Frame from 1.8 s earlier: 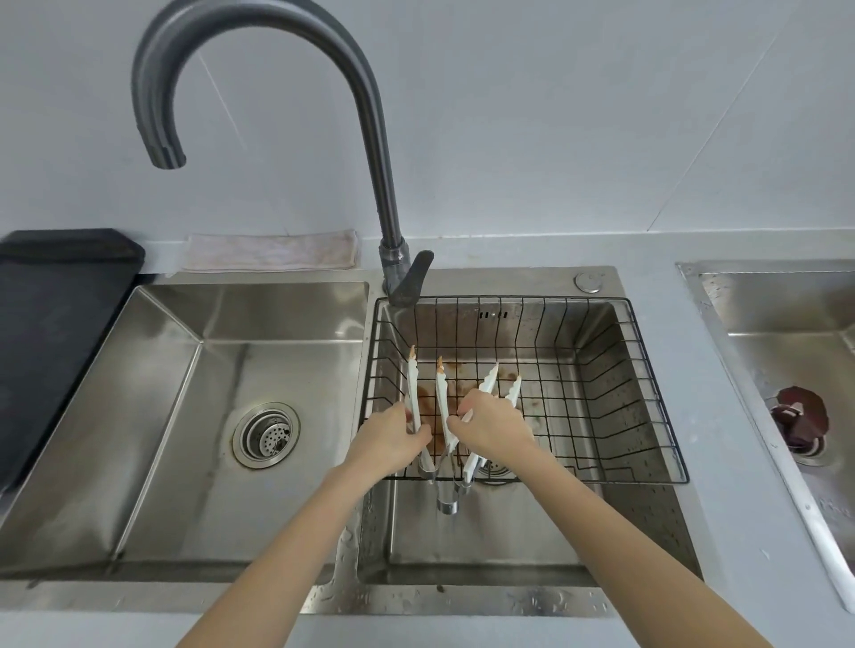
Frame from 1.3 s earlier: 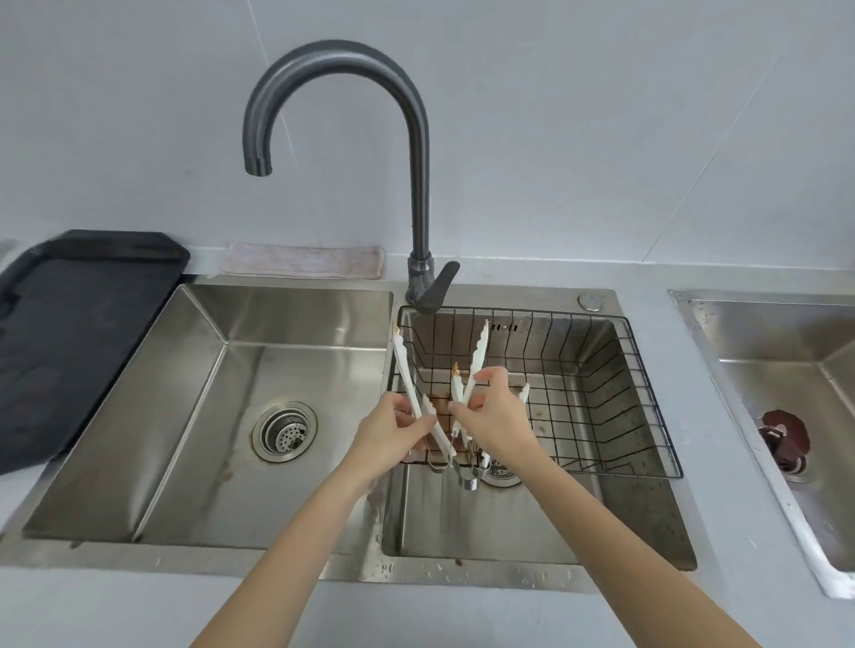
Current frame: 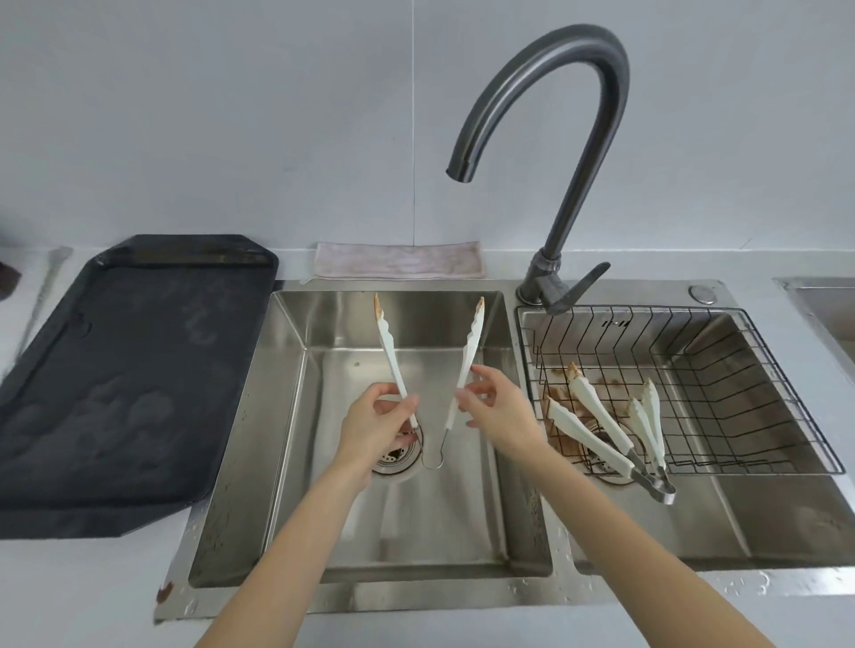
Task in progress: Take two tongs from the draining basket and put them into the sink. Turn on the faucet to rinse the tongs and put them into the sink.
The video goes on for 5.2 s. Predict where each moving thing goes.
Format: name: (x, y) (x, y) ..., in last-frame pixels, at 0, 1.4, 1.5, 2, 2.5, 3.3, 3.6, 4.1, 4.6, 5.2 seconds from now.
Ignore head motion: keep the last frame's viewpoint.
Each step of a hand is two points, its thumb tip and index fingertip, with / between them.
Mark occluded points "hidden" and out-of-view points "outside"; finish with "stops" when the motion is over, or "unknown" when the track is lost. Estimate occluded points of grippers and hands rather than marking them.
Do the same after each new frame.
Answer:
white tongs with steel hinge: (430, 378) (436, 370) (436, 370) (412, 376) (375, 385) (375, 405) (378, 404) (411, 392) (440, 391) (438, 384)
left hand: (416, 393)/(408, 388) (420, 388)/(413, 380) (419, 389)/(413, 379) (397, 399)/(385, 387) (363, 402)/(348, 395) (357, 428)/(361, 430) (363, 430)/(373, 428) (409, 422)/(419, 421) (421, 396)/(425, 398) (423, 333)/(429, 340)
right hand: (465, 380)/(476, 358) (591, 281)/(603, 279) (590, 282)/(600, 279) (458, 340)/(439, 345) (413, 357)/(395, 366) (413, 339)/(405, 349) (412, 338)/(395, 355) (422, 374)/(413, 388) (467, 387)/(449, 394) (464, 405)/(446, 413)

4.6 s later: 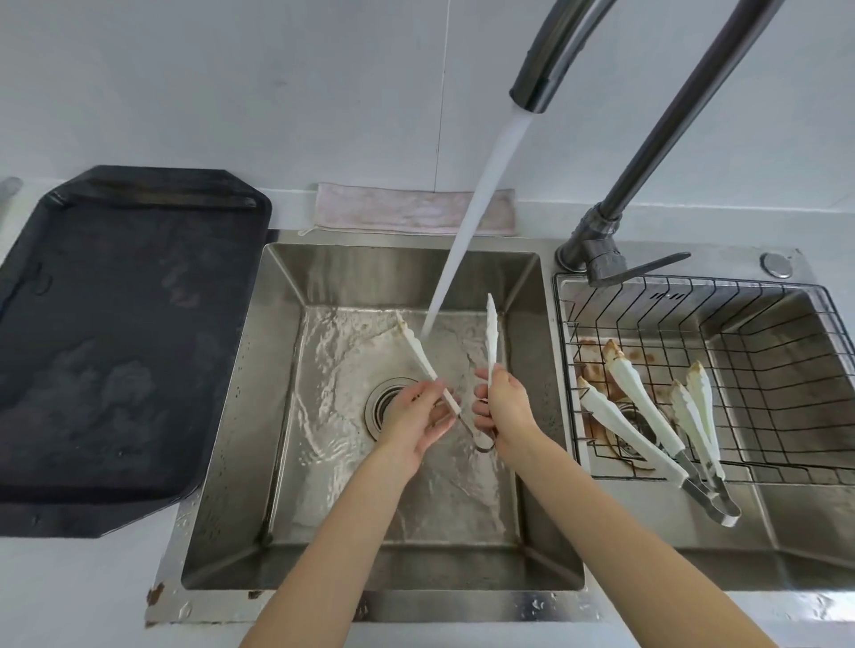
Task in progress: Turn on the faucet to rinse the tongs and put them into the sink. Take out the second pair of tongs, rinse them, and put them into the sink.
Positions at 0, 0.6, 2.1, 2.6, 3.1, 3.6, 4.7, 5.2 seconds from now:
white tongs with steel hinge: (464, 374) (462, 366) (477, 364) (458, 383) (436, 396) (443, 434) (438, 441) (438, 441)
left hand: (441, 379)/(446, 383) (446, 306)/(453, 314) (459, 306)/(449, 261) (405, 295)/(414, 291) (419, 399)/(406, 373) (425, 434)/(410, 410) (474, 391)/(463, 358) (657, 421)/(628, 411)
right hand: (494, 369)/(473, 375) (490, 390)/(470, 401) (483, 391)/(473, 386) (475, 383)/(464, 387) (455, 396)/(449, 406) (452, 435)/(466, 429) (534, 405)/(532, 363) (711, 437)/(703, 424)

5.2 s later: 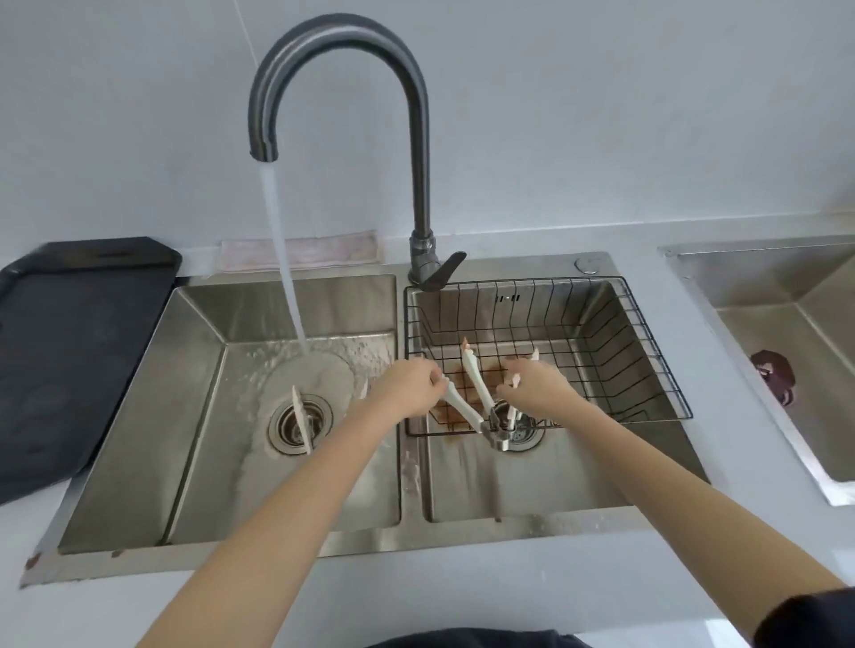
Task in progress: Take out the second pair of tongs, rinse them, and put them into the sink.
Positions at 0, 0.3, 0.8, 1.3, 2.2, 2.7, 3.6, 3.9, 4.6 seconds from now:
white tongs with steel hinge: (485, 401) (487, 403) (485, 384) (409, 374) (263, 381) (274, 380) (276, 370) (303, 348) (333, 353)
left hand: (450, 377)/(443, 379) (481, 397)/(459, 411) (474, 395)/(474, 400) (386, 395)/(379, 375) (228, 357)/(220, 355) (225, 346)/(227, 361) (236, 350)/(245, 353) (271, 343)/(285, 348) (304, 353)/(305, 350)
right hand: (500, 389)/(508, 385) (502, 401)/(525, 406) (505, 397)/(517, 391) (427, 364)/(453, 334) (300, 338)/(300, 337) (300, 330)/(293, 330) (297, 298)/(277, 303) (296, 315)/(287, 320) (329, 326)/(329, 310)

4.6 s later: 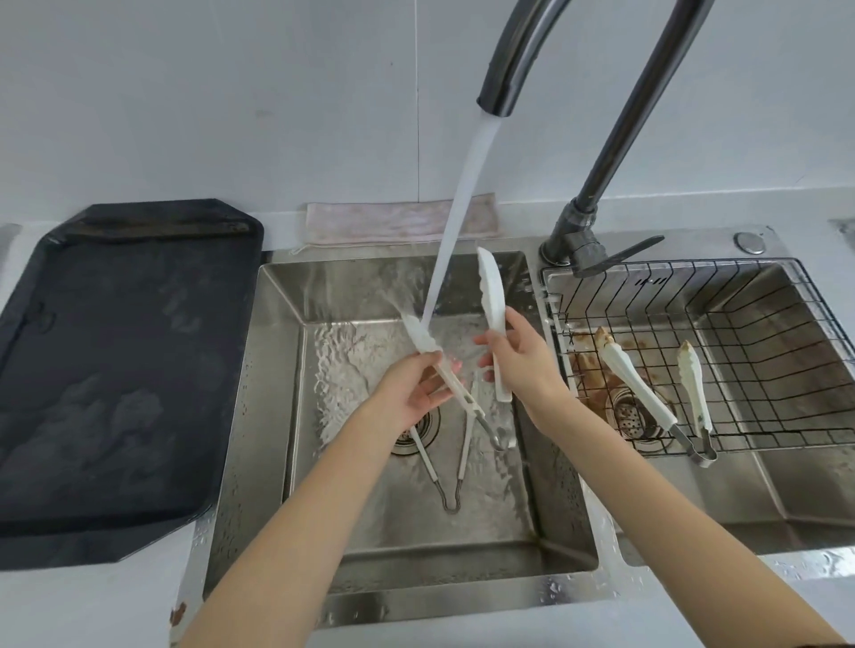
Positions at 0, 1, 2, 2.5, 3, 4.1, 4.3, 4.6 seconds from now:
white tongs with steel hinge: (474, 354) (471, 363) (445, 379) (448, 447) (444, 466) (437, 468) stops
left hand: (446, 356)/(449, 353) (462, 293)/(464, 275) (424, 380)/(397, 340) (423, 447)/(403, 412) (418, 460)/(402, 432) (436, 407)/(429, 382) (473, 386)/(463, 347) (568, 364)/(554, 322)
right hand: (489, 329)/(482, 306) (474, 377)/(460, 382) (474, 369)/(471, 362) (476, 433)/(476, 428) (470, 451)/(468, 448) (479, 404)/(488, 362) (515, 389)/(520, 340) (612, 377)/(609, 327)

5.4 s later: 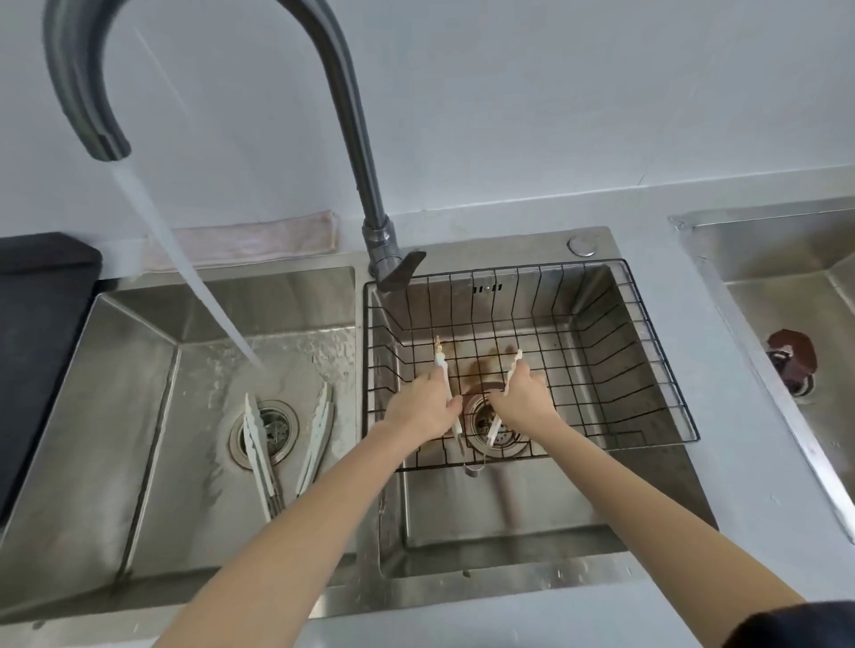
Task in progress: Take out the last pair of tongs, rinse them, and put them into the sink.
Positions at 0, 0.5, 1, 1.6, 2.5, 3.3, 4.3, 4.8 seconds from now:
white tongs with steel hinge: (476, 401) (464, 385) (332, 417) (199, 407) (197, 405) (265, 379) (270, 388) (270, 395)
left hand: (458, 393)/(439, 374) (442, 371)/(425, 343) (292, 389)/(282, 373) (153, 375)/(138, 365) (156, 392)/(167, 389) (250, 384)/(276, 385) (235, 325)/(253, 341) (222, 336)/(216, 308)
right hand: (497, 394)/(515, 366) (488, 381)/(523, 331) (365, 363)/(372, 364) (243, 359)/(258, 347) (230, 310)/(215, 336) (251, 340)/(250, 343) (285, 380)/(279, 401) (299, 365)/(293, 375)

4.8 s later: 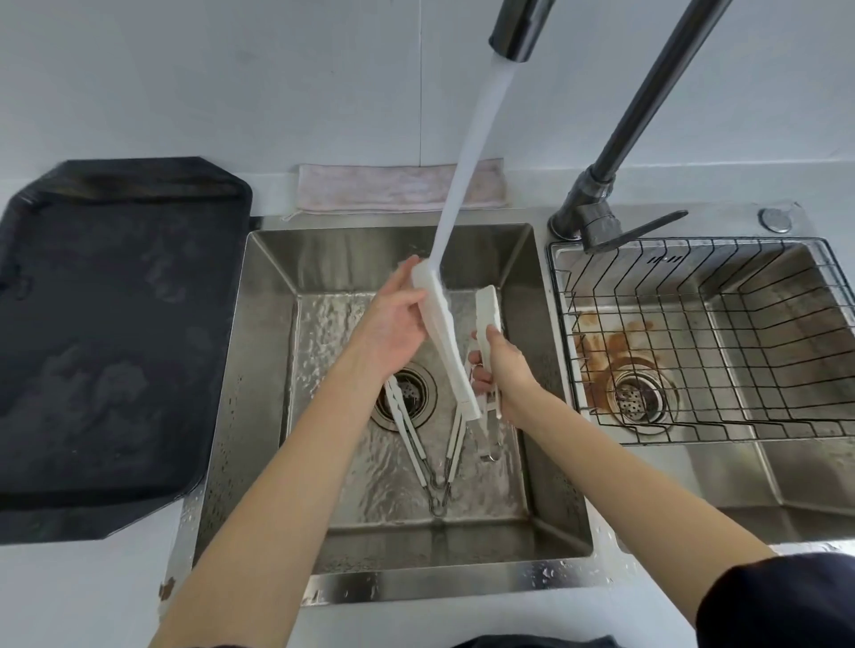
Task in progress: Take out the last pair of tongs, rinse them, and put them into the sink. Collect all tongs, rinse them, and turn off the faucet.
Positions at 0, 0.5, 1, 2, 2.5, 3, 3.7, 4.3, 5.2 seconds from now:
white tongs with steel hinge: (432, 428) (432, 428) (432, 428) (432, 428) (424, 400) (390, 340) (408, 333) (454, 313) (395, 309)
white tongs with steel hinge: (432, 452) (432, 452) (432, 452) (432, 452) (426, 421) (397, 358) (413, 355) (452, 331) (400, 328)
white tongs with steel hinge: (468, 358) (448, 405) (434, 454) (430, 450) (430, 446) (412, 379) (429, 378) (453, 351) (413, 349)
left hand: (430, 291)/(428, 259) (425, 379)/(405, 344) (400, 431)/(383, 391) (403, 422)/(377, 397) (421, 426)/(371, 403) (396, 374)/(381, 366) (390, 316)/(393, 322) (446, 237)/(444, 243) (365, 301)/(359, 295)
right hand: (488, 327)/(470, 337) (472, 381)/(459, 385) (469, 422)/(468, 426) (453, 415)/(473, 410) (438, 422)/(475, 401) (407, 348)/(421, 341) (424, 317)/(433, 324) (462, 324)/(466, 327) (412, 300)/(424, 298)

